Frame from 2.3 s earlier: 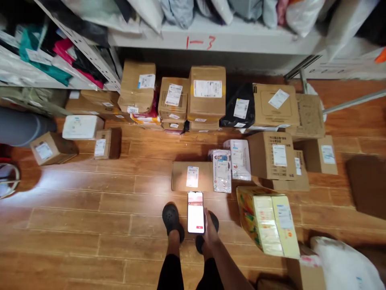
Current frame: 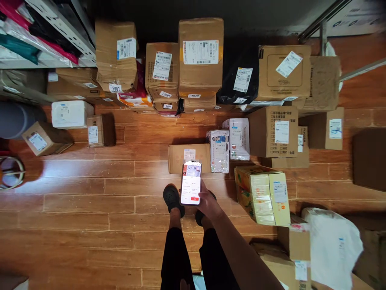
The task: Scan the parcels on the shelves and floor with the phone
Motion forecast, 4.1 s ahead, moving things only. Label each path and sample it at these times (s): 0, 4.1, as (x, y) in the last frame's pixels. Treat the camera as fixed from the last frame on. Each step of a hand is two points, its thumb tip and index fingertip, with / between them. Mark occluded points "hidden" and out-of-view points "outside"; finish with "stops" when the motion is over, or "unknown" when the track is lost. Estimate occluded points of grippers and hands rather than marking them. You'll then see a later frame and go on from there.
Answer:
smartphone with lit screen: (191, 184) (316, 224)
left hand: (187, 206)/(184, 207) (216, 254)/(209, 250)
right hand: (197, 195)/(192, 175) (315, 239)/(314, 220)

